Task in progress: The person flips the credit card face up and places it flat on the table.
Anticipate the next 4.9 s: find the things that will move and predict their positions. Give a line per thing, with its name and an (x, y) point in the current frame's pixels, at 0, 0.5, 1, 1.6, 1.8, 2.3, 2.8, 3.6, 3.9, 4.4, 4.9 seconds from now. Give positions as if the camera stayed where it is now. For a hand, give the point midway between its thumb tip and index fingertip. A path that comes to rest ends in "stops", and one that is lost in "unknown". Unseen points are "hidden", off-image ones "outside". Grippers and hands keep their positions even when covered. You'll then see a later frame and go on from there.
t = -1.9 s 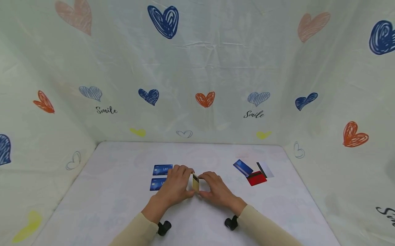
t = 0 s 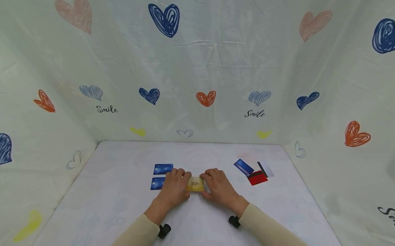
gold credit card: (195, 184) (195, 181) (194, 179) (193, 179) (192, 179) (189, 174) (186, 169) stops
left hand: (187, 186) (185, 182) (184, 180) (189, 189) (193, 195) (189, 190) (188, 187) stops
right hand: (198, 186) (199, 183) (198, 180) (198, 186) (198, 191) (193, 186) (190, 181) (190, 180) (191, 180) (200, 179) (220, 174)

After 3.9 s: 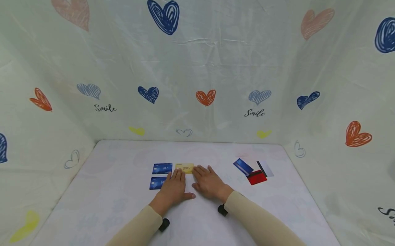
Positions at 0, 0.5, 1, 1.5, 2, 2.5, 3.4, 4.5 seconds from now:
blue credit card: (243, 167) (243, 167) (243, 167) (240, 164) (235, 165) (214, 172) (202, 185) (199, 186)
left hand: (187, 186) (187, 186) (187, 187) (187, 186) (189, 186) (204, 196) (199, 199) (198, 209)
right hand: (190, 179) (199, 178) (220, 174) (233, 172) (230, 174) (211, 183) (199, 200) (205, 193)

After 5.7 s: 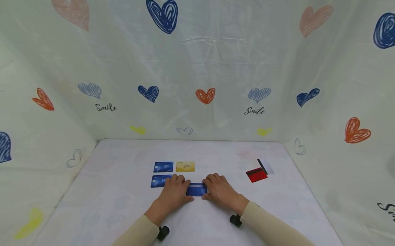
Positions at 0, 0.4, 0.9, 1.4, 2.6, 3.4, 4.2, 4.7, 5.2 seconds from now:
left hand: (189, 193) (189, 193) (189, 194) (189, 193) (193, 186) (195, 187) (196, 187) (189, 186) (188, 186)
right hand: (201, 193) (201, 192) (201, 193) (201, 192) (199, 190) (196, 189) (195, 189) (197, 183) (198, 185)

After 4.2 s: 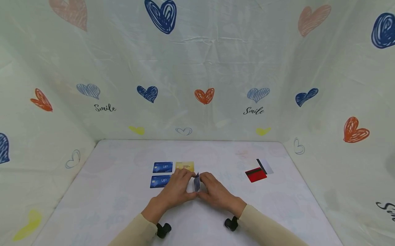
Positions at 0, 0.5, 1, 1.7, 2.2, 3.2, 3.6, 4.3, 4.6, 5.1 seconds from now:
blue credit card: (197, 183) (192, 183) (193, 184) (194, 182) (190, 181) (186, 180) stops
left hand: (195, 187) (189, 186) (187, 187) (187, 184) (182, 183) (178, 182) (180, 186) (184, 194) stops
right hand: (194, 189) (197, 184) (198, 185) (197, 184) (194, 182) (191, 182) (190, 181) (191, 190) unknown

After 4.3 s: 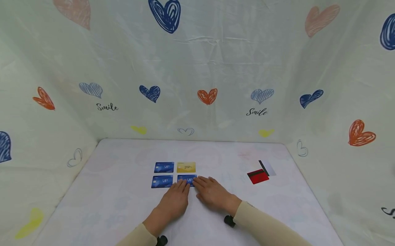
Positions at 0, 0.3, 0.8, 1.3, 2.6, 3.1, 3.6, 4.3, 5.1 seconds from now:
red credit card: (258, 176) (258, 176) (258, 176) (258, 176) (257, 176) (248, 177) (229, 179) (215, 184) (214, 183)
left hand: (186, 195) (186, 195) (186, 195) (187, 196) (190, 197) (201, 197) (216, 203) (214, 205) (209, 198)

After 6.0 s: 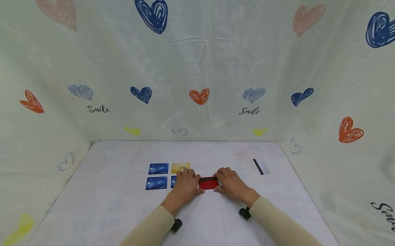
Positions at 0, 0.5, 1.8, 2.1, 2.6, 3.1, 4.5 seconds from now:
left hand: (200, 187) (200, 187) (199, 183) (200, 180) (203, 178) (203, 177) (201, 180)
right hand: (212, 185) (213, 186) (213, 185) (211, 184) (207, 183) stops

